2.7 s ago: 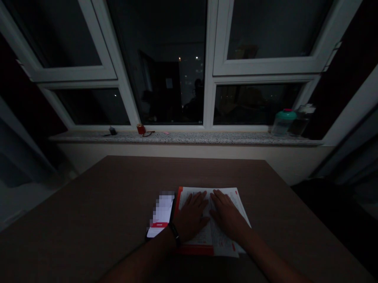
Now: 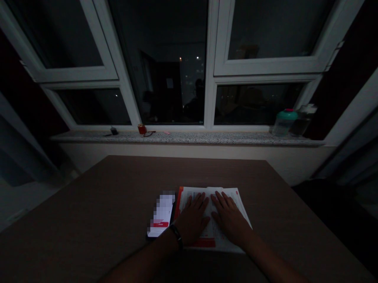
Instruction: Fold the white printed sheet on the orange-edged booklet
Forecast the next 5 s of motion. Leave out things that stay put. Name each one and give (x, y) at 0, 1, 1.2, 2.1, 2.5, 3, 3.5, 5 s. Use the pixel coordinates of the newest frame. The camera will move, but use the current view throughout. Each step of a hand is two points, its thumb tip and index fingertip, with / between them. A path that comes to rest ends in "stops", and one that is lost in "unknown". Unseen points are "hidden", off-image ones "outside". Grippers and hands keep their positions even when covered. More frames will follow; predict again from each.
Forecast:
white printed loose page: (229, 220) (229, 220) (229, 220) (228, 219) (228, 219) (223, 211) (223, 211) (228, 211)

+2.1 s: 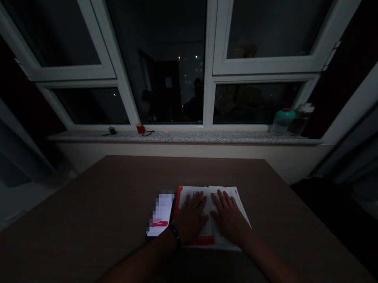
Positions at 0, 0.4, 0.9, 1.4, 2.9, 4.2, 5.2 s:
white printed loose page: (227, 218) (227, 218) (222, 210) (222, 210) (227, 209) (237, 206) (307, 199)
left hand: (208, 217)/(209, 199) (208, 217)/(209, 198) (208, 219)/(210, 201) (207, 218)/(209, 199) (209, 220)/(210, 201) (211, 222)/(213, 200) (212, 223)/(213, 206)
right hand: (212, 211)/(212, 196) (212, 211)/(212, 195) (214, 209)/(211, 197) (214, 208)/(212, 195) (221, 204)/(215, 195) (216, 206)/(210, 199) (216, 205)/(216, 196)

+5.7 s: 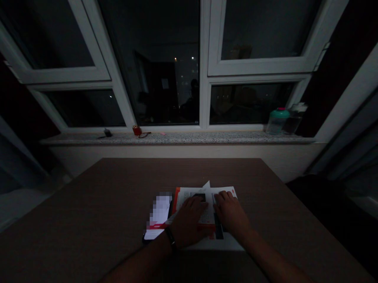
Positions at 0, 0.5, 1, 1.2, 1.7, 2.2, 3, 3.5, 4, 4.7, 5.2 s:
white printed sheet with orange stripe: (192, 217) (194, 216) (197, 217) (200, 220) (199, 217) (200, 216) (206, 225) (206, 223) (206, 221) (205, 218) (203, 217)
left hand: (213, 234)/(211, 207) (212, 232)/(211, 208) (212, 233)/(216, 210) (214, 241)/(220, 216) (210, 236)/(209, 209) (208, 228)/(209, 206) (205, 212)/(206, 198) (200, 212)/(205, 194) (202, 216)/(209, 214) (202, 220)/(207, 206) (198, 217)/(207, 208)
right hand: (217, 204)/(215, 201) (218, 205)/(214, 197) (217, 210)/(211, 201) (219, 212)/(212, 203) (221, 212)/(211, 201) (227, 208)/(221, 207) (218, 210)/(212, 206) (213, 217)/(204, 197) (212, 211)/(205, 195) (216, 207)/(214, 206) (219, 204)/(216, 204)

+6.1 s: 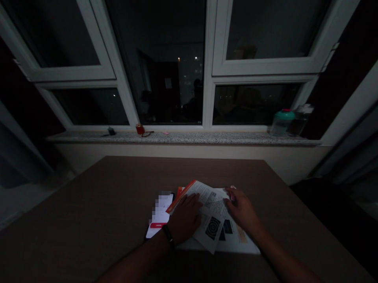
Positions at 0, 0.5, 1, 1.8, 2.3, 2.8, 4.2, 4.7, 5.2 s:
white printed sheet with orange stripe: (200, 215) (196, 214) (196, 214) (196, 214) (199, 215) (204, 218) (212, 208) (218, 206) (215, 204)
left hand: (199, 217)/(204, 207) (197, 216)/(200, 208) (198, 218)/(203, 207) (202, 221)/(205, 207) (206, 227)/(210, 208) (209, 232)/(212, 211) (205, 225)/(212, 208) (204, 226)/(217, 214) (210, 231)/(214, 210)
right hand: (228, 199)/(225, 190) (226, 203)/(222, 192) (225, 205)/(221, 194) (226, 204)/(224, 193) (229, 203)/(226, 192) (225, 202)/(222, 190) (218, 211)/(209, 202) stops

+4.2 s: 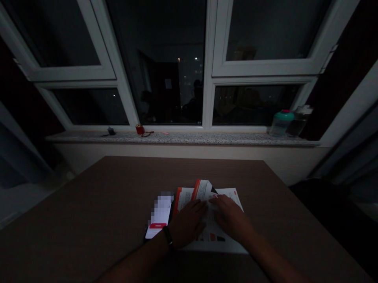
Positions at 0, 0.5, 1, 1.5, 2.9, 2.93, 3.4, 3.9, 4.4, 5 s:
left hand: (204, 226)/(212, 209) (204, 226)/(217, 214) (210, 232)/(214, 210) (209, 225)/(209, 208) (203, 219)/(206, 217) (203, 220)/(206, 217) (208, 224)/(208, 215) stops
right hand: (217, 212)/(209, 203) (218, 212)/(210, 203) (219, 212)/(208, 204) (217, 214)/(208, 207) (215, 223)/(208, 225) stops

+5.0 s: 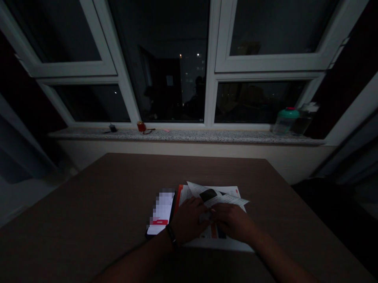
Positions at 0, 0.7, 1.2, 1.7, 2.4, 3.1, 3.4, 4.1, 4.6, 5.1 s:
left hand: (210, 223)/(210, 212) (209, 224)/(210, 214) (208, 224)/(209, 216) (208, 224)/(208, 215) (209, 224)/(203, 203) (209, 224)/(213, 206) (208, 223)/(213, 209) stops
right hand: (217, 222)/(210, 224) (217, 219)/(209, 221) (217, 212)/(210, 213) (217, 212)/(209, 206) (215, 214)/(209, 208) (216, 213)/(209, 206) (216, 210)/(208, 202) (217, 206)/(209, 194) (215, 207)/(210, 193) (213, 214)/(210, 193)

